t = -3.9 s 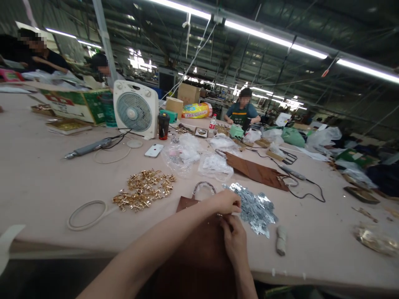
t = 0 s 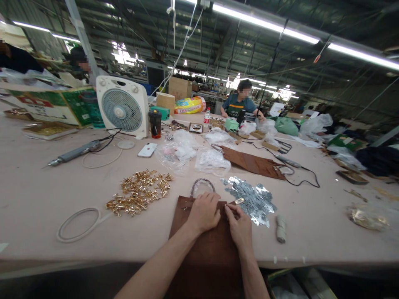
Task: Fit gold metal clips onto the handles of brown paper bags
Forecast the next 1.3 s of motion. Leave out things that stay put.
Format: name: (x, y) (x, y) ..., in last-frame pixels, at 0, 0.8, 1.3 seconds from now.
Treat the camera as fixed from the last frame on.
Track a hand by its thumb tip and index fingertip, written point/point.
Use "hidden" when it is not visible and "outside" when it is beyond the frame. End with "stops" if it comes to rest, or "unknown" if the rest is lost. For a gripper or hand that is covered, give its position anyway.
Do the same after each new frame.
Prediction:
left hand: (219, 209)/(220, 201) (217, 199)/(212, 201) (217, 199)/(212, 200)

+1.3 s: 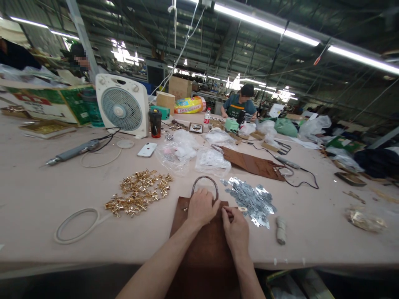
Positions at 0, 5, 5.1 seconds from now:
right hand: (225, 209)/(224, 210) (231, 219)/(227, 216) (228, 219)/(225, 216)

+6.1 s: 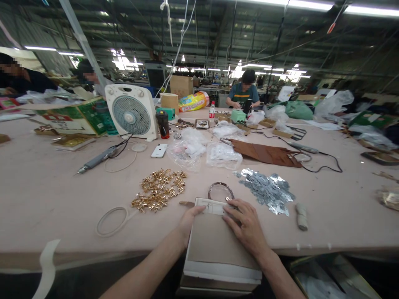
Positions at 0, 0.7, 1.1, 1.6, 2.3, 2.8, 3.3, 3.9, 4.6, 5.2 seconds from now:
brown bag panel with handle and beige backing: (219, 243) (218, 242) (218, 244) (217, 244) (221, 245) (232, 233) (231, 234) (232, 236) (224, 243) (220, 247)
small silver backing plate: hidden hidden hidden hidden hidden hidden (278, 207) (277, 205) (278, 206) (219, 211)
left hand: (207, 208)/(222, 213) (204, 208)/(200, 188) (213, 218)/(221, 210) (216, 221)/(222, 217) (217, 221)/(224, 219) (217, 219)/(225, 217) (217, 218)/(224, 217) (216, 217)/(222, 216) (218, 221)/(221, 206) (219, 223)/(220, 207)
right hand: (227, 217)/(224, 209) (227, 212)/(223, 208) (229, 217)/(220, 212) (228, 219)/(222, 214) (229, 229)/(223, 214) (266, 215)/(263, 203) (278, 208)/(274, 206) (278, 208)/(275, 203) (274, 207)/(274, 206) (223, 209)/(222, 212)

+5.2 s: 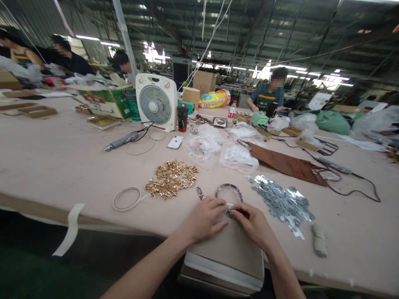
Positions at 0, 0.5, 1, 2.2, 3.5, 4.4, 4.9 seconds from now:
gray wrapped cylindrical tool: (320, 240) (320, 240) (320, 240) hidden (240, 216) (245, 207) (236, 203)
left hand: (226, 224)/(230, 208) (227, 223)/(231, 207) (226, 223)/(232, 209) (229, 215)/(232, 212) (229, 212)/(229, 212) (230, 216)/(232, 203) (229, 213)/(232, 205)

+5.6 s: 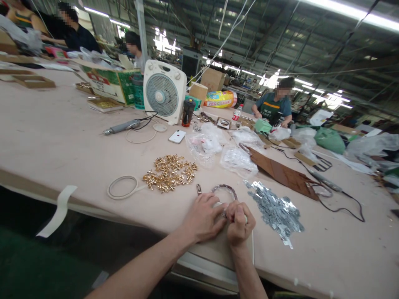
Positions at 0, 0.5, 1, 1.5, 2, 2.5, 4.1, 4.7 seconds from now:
gray wrapped cylindrical tool: (233, 216) (234, 209) (236, 208) (235, 208) (229, 204) (228, 206) hidden (237, 219)
left hand: (227, 219)/(229, 208) (228, 226)/(228, 208) (229, 226)/(228, 207) (229, 227)/(228, 207) (228, 223)/(225, 207) stops
right hand: (240, 205)/(234, 219) (244, 190)/(239, 204) (245, 192)/(240, 208) (246, 188)/(241, 202) (233, 179)/(233, 191) (232, 185)/(232, 198) unknown

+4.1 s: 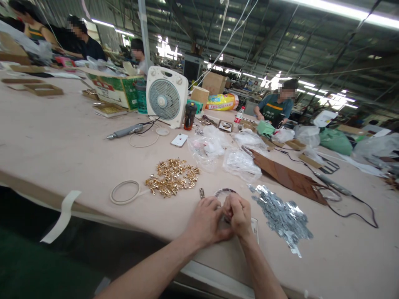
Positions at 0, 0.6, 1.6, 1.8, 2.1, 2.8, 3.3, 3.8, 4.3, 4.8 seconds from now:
brown bag panel with handle and beige backing: (221, 251) (221, 247) (229, 241) (229, 243) (229, 244) (227, 251) (224, 248) stops
gray wrapped cylindrical tool: hidden (241, 226) hidden hidden hidden hidden (329, 262) stops
small silver backing plate: hidden hidden hidden (296, 248) (297, 245) (300, 236) (260, 225) (261, 226) (258, 228) (259, 230)
left hand: (232, 231)/(227, 215) (232, 229)/(231, 209) (233, 226)/(229, 207) (233, 226)/(229, 206) (233, 225)/(230, 207) (232, 230)/(237, 211) (257, 243)/(252, 226) (255, 236)/(253, 228) (255, 234)/(252, 230) (257, 239)/(252, 227)

